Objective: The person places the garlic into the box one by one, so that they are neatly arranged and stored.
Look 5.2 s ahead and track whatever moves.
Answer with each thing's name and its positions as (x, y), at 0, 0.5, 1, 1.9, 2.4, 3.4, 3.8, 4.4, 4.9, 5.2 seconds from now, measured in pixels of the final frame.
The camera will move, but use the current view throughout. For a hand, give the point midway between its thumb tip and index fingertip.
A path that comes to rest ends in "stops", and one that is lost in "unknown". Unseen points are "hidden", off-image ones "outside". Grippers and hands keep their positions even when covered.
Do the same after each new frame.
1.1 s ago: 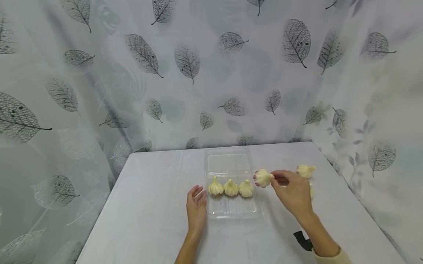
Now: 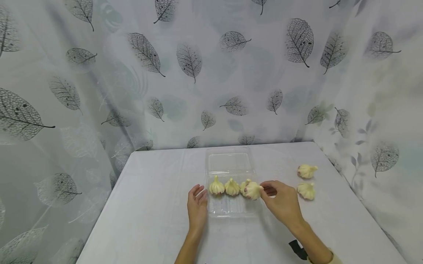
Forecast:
garlic bulb: (253, 191) (251, 195) (250, 199) (250, 203) stops
right hand: (263, 188) (259, 193) (258, 197) (258, 200) (262, 198) (298, 182) (305, 181) (312, 184) stops

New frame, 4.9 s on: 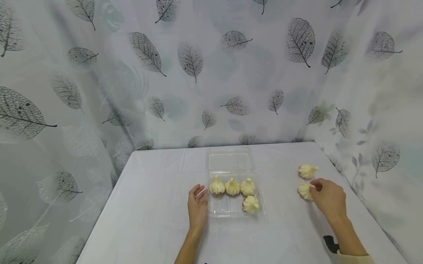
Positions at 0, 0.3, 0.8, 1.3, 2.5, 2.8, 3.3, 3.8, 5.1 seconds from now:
garlic bulb: (305, 191) (304, 189) (302, 185) (299, 183) (280, 181) (275, 181) (264, 180) (257, 182) (237, 192)
right hand: (314, 186) (313, 185) (313, 181) (310, 179) (290, 177) (286, 177) (274, 176) (266, 178) (245, 189)

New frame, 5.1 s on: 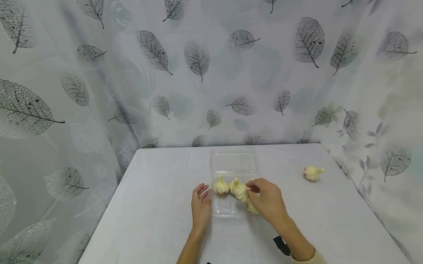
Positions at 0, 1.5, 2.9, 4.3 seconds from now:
garlic bulb: (242, 192) (236, 204) stops
right hand: (250, 189) (240, 199) (272, 180) (314, 167)

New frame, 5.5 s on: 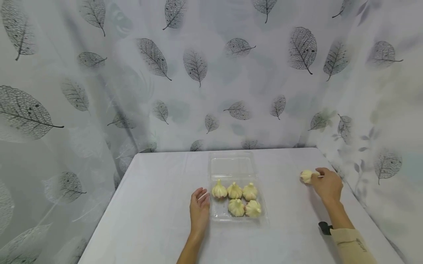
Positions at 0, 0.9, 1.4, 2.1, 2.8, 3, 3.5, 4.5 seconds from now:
garlic bulb: (307, 177) (297, 171) (285, 166) (256, 171) (234, 182) (230, 186) (224, 193) (218, 203)
right hand: (318, 172) (307, 168) (296, 164) (267, 170) (244, 181) (240, 184) (232, 191) (223, 200)

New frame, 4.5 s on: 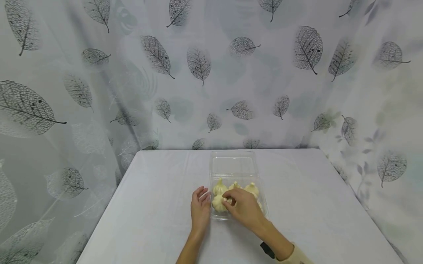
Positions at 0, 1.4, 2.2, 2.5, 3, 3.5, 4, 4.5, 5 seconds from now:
left hand: (208, 194) (208, 193) (209, 193) (209, 193) (208, 192) (209, 193) (208, 193) (207, 184) (206, 175)
right hand: (225, 200) (224, 205) (251, 193) (264, 191) (274, 187) (271, 181) (268, 175) (265, 174) (264, 172)

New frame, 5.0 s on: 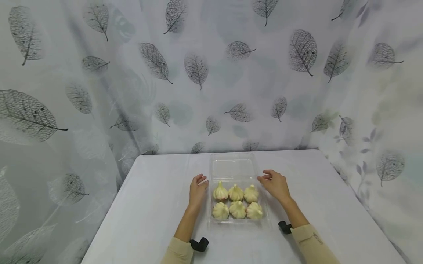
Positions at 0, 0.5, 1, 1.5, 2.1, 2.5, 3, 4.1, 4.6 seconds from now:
clear plastic box's hinged lid: (233, 166) (233, 166) (233, 166) (233, 160) (233, 156) (235, 163) (237, 181) (238, 190) (237, 195)

